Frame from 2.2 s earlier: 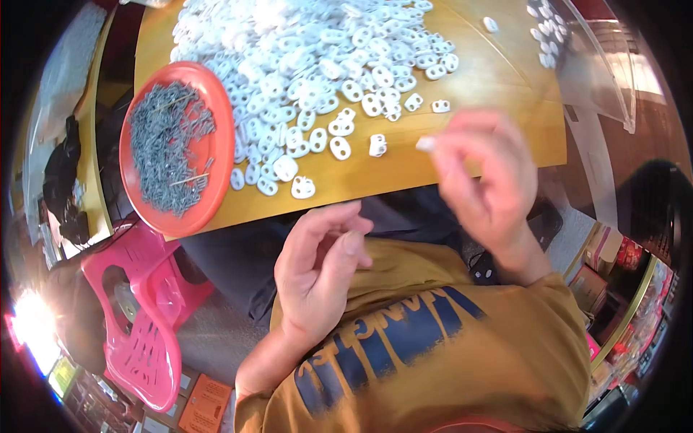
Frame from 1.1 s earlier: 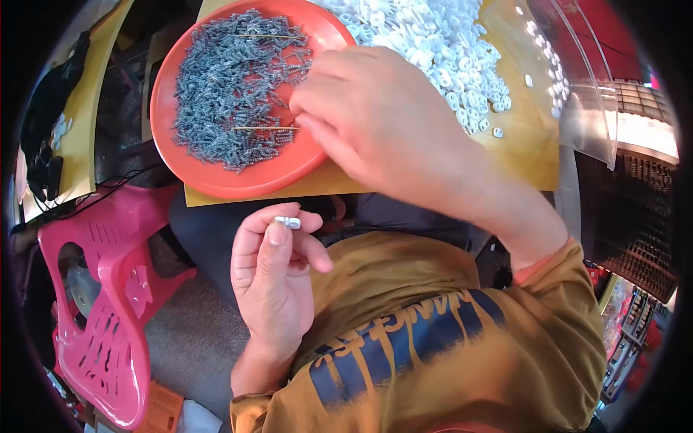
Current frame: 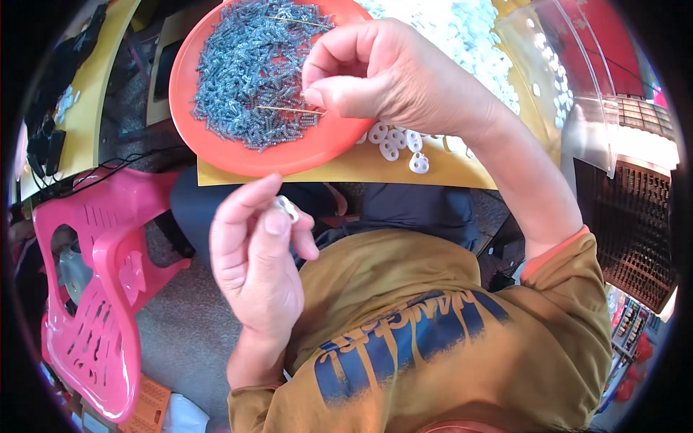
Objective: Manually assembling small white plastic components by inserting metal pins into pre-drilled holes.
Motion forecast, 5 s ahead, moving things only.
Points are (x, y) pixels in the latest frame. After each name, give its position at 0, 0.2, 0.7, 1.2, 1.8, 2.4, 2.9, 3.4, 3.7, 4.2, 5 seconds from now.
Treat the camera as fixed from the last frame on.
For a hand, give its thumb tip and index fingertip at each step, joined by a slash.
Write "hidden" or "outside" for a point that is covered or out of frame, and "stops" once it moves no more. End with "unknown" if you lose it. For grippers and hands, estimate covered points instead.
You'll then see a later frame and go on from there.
small white plastic cord-lock plunger: (287, 208) (244, 150) (251, 150) (244, 147) (247, 128) (257, 123) hidden hidden hidden hidden hidden
small metal coil spring: (304, 94) (280, 113) (268, 133) (261, 128) (265, 112) (274, 107) (279, 100) (280, 105) (276, 106) (278, 109) (269, 122)
left hand: (273, 214)/(272, 179) (250, 161)/(239, 119) (261, 151)/(249, 105) (264, 152)/(240, 116) (269, 129)/(248, 94) (276, 129)/(258, 93) (268, 112)/(261, 96) (272, 116)/(266, 103) (269, 119)/(261, 107) (269, 122)/(263, 117) (262, 123)/(263, 122)
right hand: (318, 102)/(324, 104) (299, 111)/(297, 121) (285, 122)/(281, 142) (278, 110)/(274, 135) (288, 94)/(284, 123) (296, 92)/(296, 117) (310, 97)/(310, 107) (313, 97)/(309, 108) (309, 101)/(304, 112) (307, 109)/(307, 117) (309, 117)/(289, 115)

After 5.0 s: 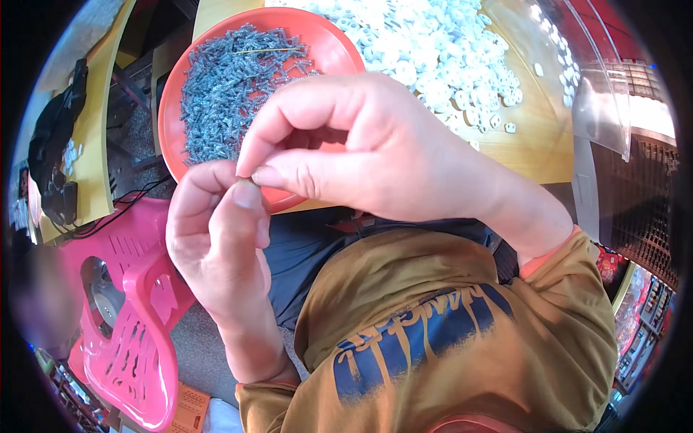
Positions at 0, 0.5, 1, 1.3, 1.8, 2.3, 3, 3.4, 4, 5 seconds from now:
small metal coil spring: (245, 180) (254, 180) (264, 180) (271, 175) (277, 171) (291, 187) (278, 174) (278, 170) (270, 146) hidden
left hand: (240, 179)/(243, 174) (252, 188)/(247, 196) (244, 180)/(250, 181) (253, 176)/(261, 177) (268, 186)/(254, 179) (284, 187)/(274, 190) (267, 185)/(250, 179) (258, 174)/(248, 142) (256, 157)/(255, 138) (256, 216)/(247, 200)
right hand: (275, 174)/(259, 172) (287, 169)/(280, 176) (301, 183)/(287, 183) (310, 177)/(302, 170) (312, 175)/(311, 165) (326, 196)/(336, 198) (315, 189)/(333, 182) (315, 188)/(331, 179) (294, 153)/(300, 162) (313, 92)/(313, 89)

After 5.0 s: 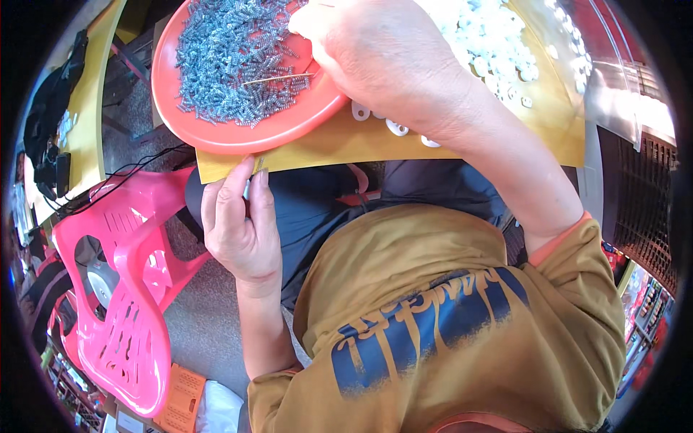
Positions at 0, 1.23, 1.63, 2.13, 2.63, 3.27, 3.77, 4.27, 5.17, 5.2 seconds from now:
small white plastic cord-lock plunger: (248, 189) hidden (437, 192) (448, 184) (435, 180) (435, 173) (434, 169) (415, 166) (416, 144) (415, 142)
small metal coil spring: hidden (411, 191) (466, 182) (472, 183) (457, 178) (443, 179) (450, 175) (440, 164) (422, 148) (421, 147)
left hand: (257, 177)/(248, 157) (382, 202)/(383, 176) (430, 199)/(438, 140) (446, 190)/(431, 160) (428, 185)/(416, 159) (432, 184)/(420, 164) (429, 174)/(415, 153) (413, 174)/(402, 159) (410, 144)/(401, 129) (410, 144)/(401, 128)
right hand: (331, 37)/(330, 35) (421, 183)/(413, 201) (482, 176)/(473, 188) (487, 190)/(479, 186) (472, 189)/(463, 185) (459, 182)/(453, 182) (461, 186)/(456, 175) (450, 176)/(448, 175) (535, 113)/(540, 101) (534, 113)/(540, 101)

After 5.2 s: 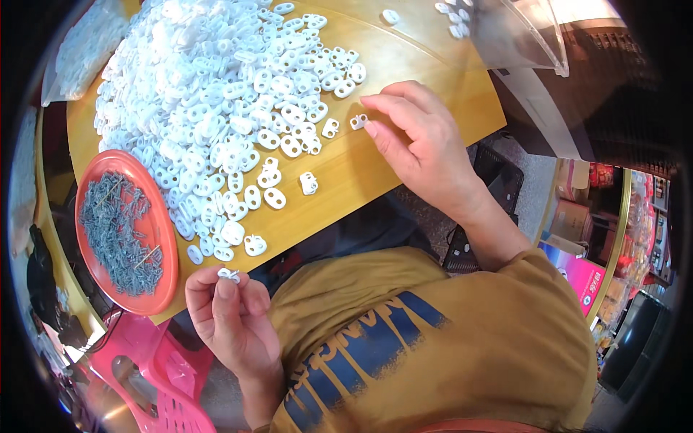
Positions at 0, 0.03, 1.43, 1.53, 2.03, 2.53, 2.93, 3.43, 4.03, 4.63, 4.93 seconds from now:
small white plastic cord-lock plunger: (228, 275) (227, 274) (225, 291) (227, 291) (243, 299) (238, 302) (235, 299) (234, 296) (245, 293) stops
small metal coil spring: (236, 273) (235, 273) (234, 290) (235, 290) (256, 297) (250, 299) (246, 295) (245, 293) (255, 289) stops
white oval plastic cord-lock housing: (309, 183) (309, 183) (278, 210) (281, 215) (262, 286) (258, 284) (255, 275) stops
left hand: (219, 284)/(212, 271) (219, 282)/(212, 269) (215, 301)/(209, 282) (215, 302)/(207, 278) (232, 307)/(228, 273) (229, 312)/(223, 282) (226, 307)/(221, 278) (225, 305)/(219, 278) (236, 301)/(233, 275) stops
right hand: (376, 125)/(375, 105) (375, 126)/(375, 105) (302, 210)/(283, 203) (297, 217)/(283, 211) (269, 284)/(255, 264) (270, 288)/(248, 265) (274, 289)/(238, 266) (262, 274)/(243, 274) (258, 277)/(241, 275) (263, 287)/(251, 273) (261, 286)/(250, 275)

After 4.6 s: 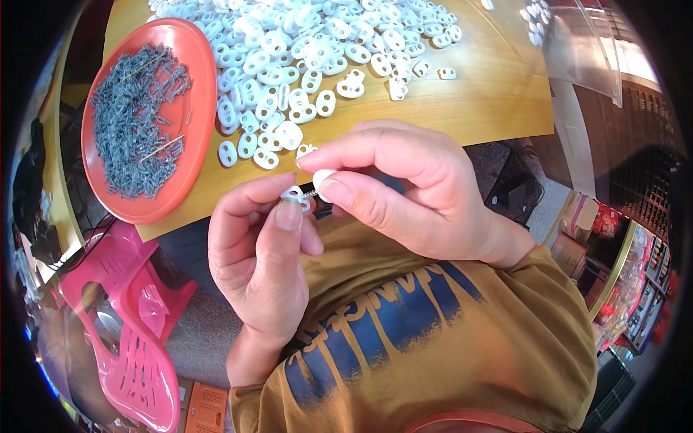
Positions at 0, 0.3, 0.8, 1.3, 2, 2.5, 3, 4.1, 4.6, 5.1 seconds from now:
small white plastic cord-lock plunger: (296, 198) (295, 200) (300, 202) (305, 205) (299, 211) (304, 215) (304, 212) (308, 223) (313, 215) (310, 215)
white oval plastic cord-lock housing: (324, 183) (319, 184) (316, 183) (314, 189) (315, 196) (318, 199) (312, 193) (311, 206) (316, 197) (312, 197)
left hand: (284, 205)/(279, 178) (286, 210)/(279, 180) (290, 217)/(282, 177) (299, 226)/(286, 180) (292, 231)/(276, 191) (300, 229)/(278, 194) (300, 225)/(277, 182) (301, 232)/(269, 192) (302, 224)/(278, 187) (304, 227)/(269, 180)
right hand: (337, 192)/(322, 174) (331, 193)/(321, 175) (326, 195)/(320, 181) (332, 193)/(305, 173) (344, 205)/(299, 173) (344, 207)/(302, 180) (336, 204)/(296, 183) (339, 212)/(303, 194) (340, 207)/(307, 189) (338, 206)/(313, 190)

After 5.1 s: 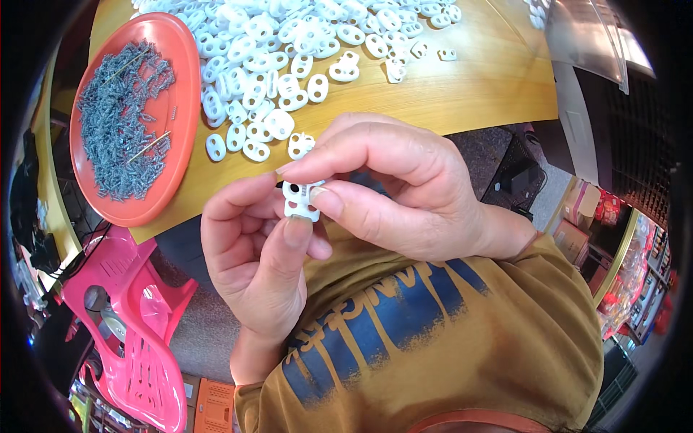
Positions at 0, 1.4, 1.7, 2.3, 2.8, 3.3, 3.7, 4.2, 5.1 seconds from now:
small white plastic cord-lock plunger: (301, 210) (314, 222) (315, 221) (310, 222) (313, 230) (314, 231) (319, 225) (329, 217) (338, 202)
white oval plastic cord-lock housing: (302, 191) (313, 206) (312, 208) (310, 210) (312, 219) (314, 225) (318, 214) (331, 206) (339, 195)
left hand: (295, 223)/(256, 174) (307, 243)/(279, 187) (311, 245)/(283, 197) (305, 245)/(280, 201) (313, 253)/(283, 208) (319, 249)/(293, 210) (315, 242)/(289, 201) (322, 240)/(300, 193) (311, 218)/(308, 181)
right hand: (331, 199)/(302, 182) (340, 233)/(292, 196) (343, 226)/(292, 199) (339, 224)/(292, 200) (339, 244)/(287, 212) (347, 240)/(304, 215) (344, 229)/(300, 196) (347, 233)/(312, 192) (344, 217)/(325, 177)

